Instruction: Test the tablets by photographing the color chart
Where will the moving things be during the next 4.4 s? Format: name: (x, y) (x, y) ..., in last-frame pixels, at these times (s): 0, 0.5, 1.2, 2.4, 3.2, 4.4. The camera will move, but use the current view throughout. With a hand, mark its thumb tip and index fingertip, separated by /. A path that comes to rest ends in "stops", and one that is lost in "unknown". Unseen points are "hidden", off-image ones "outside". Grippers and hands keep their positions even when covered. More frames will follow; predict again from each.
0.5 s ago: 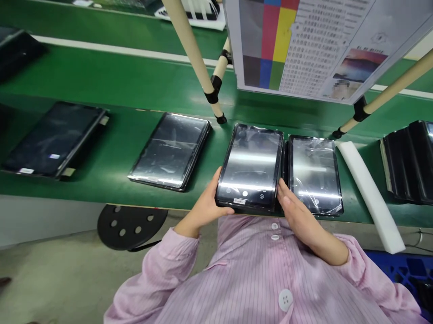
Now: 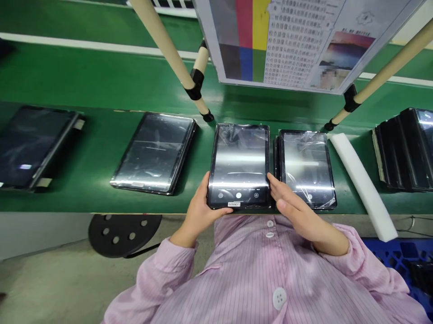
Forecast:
white foam strip: (363, 186) (370, 165) (323, 166) (350, 181) (384, 198) (380, 212)
left hand: (232, 208)/(208, 170) (226, 209)/(210, 170) (231, 216)/(237, 198) (301, 208)/(308, 199) (300, 214)/(303, 200) (226, 203)/(194, 160)
right hand: (278, 201)/(268, 173) (365, 185)/(378, 168) (330, 174)/(317, 162) (353, 193)/(344, 180) (378, 204)/(371, 193) (345, 206)/(327, 197)

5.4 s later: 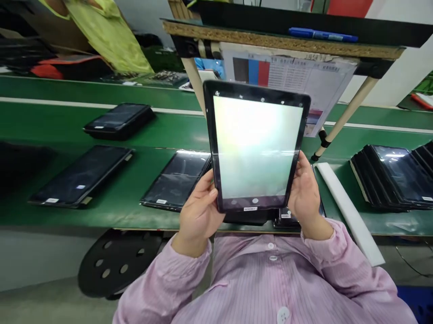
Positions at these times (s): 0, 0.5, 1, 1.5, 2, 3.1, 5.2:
black tablet with white label: (256, 147) (273, 140) (272, 140) (260, 163) (244, 184) stops
black tablet with wrinkled film: (290, 216) (290, 216) (290, 216) (290, 216) (290, 216) (305, 192) (282, 168)
left hand: (216, 186)/(218, 167) (265, 201)/(216, 162) (249, 201)/(222, 165) (226, 189)/(220, 171) (224, 186)/(224, 176) (281, 196)/(274, 186) (241, 182)/(236, 166)
right hand: (303, 172)/(292, 148) (306, 160)/(283, 155) (306, 161)/(285, 156) (305, 166)/(313, 118) (315, 173)/(316, 162) (318, 182)/(311, 179) (342, 182)/(335, 133)

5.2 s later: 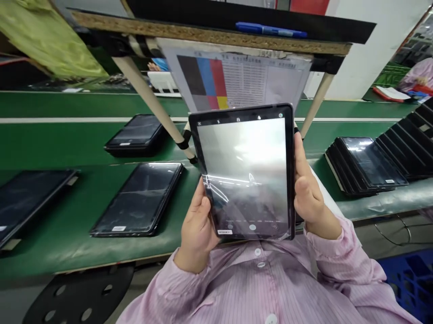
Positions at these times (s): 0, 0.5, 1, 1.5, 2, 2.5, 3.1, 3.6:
black tablet with wrinkled film: (246, 174) (275, 189) (272, 191) (272, 191) (272, 191) (274, 192) (278, 192) (282, 193)
left hand: (205, 194)/(200, 176) (251, 189)/(249, 181) (227, 200)/(232, 186) (211, 198)/(216, 190) (224, 199)/(230, 192) (259, 220)/(256, 196) (266, 204)/(253, 188) (272, 204)/(258, 187)
right hand: (300, 183)/(294, 131) (308, 159)/(295, 151) (275, 187)/(269, 187) (292, 186)/(283, 188) (299, 186)/(288, 183) (303, 180)/(294, 175) (301, 179)/(291, 171) (306, 181)/(294, 174)

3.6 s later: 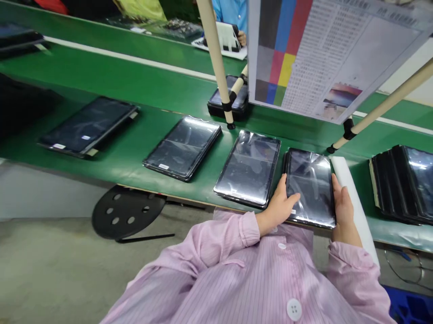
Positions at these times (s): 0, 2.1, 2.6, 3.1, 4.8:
black tablet with wrinkled film: (310, 187) (332, 186) outside outside hidden
left hand: (299, 195)/(287, 173) (303, 173)/(312, 189) outside unknown

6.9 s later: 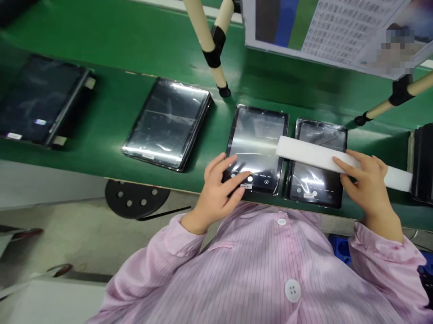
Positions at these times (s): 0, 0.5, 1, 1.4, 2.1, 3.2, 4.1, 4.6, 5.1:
white foam strip: (344, 164) (337, 161) (337, 162) (340, 162) (372, 200) (387, 204) stops
black tablet with white label: (257, 149) (257, 149) (257, 149) (257, 149) (257, 149) (253, 152) (269, 139) (342, 68) (347, 64)
left hand: (241, 189)/(249, 174) (244, 196)/(252, 181) (252, 202)/(259, 183) (291, 209)/(296, 198) (304, 208)/(311, 198) (241, 191)/(226, 152) (216, 168)/(223, 142) (282, 190)/(216, 108) (296, 185)/(215, 113)
right hand: (343, 172)/(334, 161) (335, 168)/(329, 160) (336, 168)/(329, 160) (336, 169)/(328, 160) (369, 209)/(364, 196) (341, 206)/(329, 198) (321, 183)/(328, 135) (417, 132)/(342, 110) (431, 136)/(351, 117)

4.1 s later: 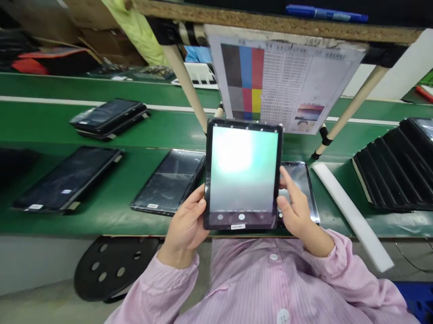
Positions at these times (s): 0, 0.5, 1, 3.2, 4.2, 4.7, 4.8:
black tablet with white label: (243, 175) (266, 138) (267, 137) (256, 225) stops
black tablet with peeling label: (300, 187) (300, 187) (300, 187) (295, 190) (264, 138) stops
left hand: (209, 196)/(213, 182) (254, 205)/(210, 163) (267, 204)/(209, 165) (280, 218)/(278, 198) (262, 206)/(206, 166) (264, 209)/(206, 168) (267, 213)/(206, 168)
right hand: (278, 195)/(278, 167) (305, 158)/(280, 153) (305, 159)/(282, 156) (315, 195)/(316, 179) (307, 163)/(276, 154) stops

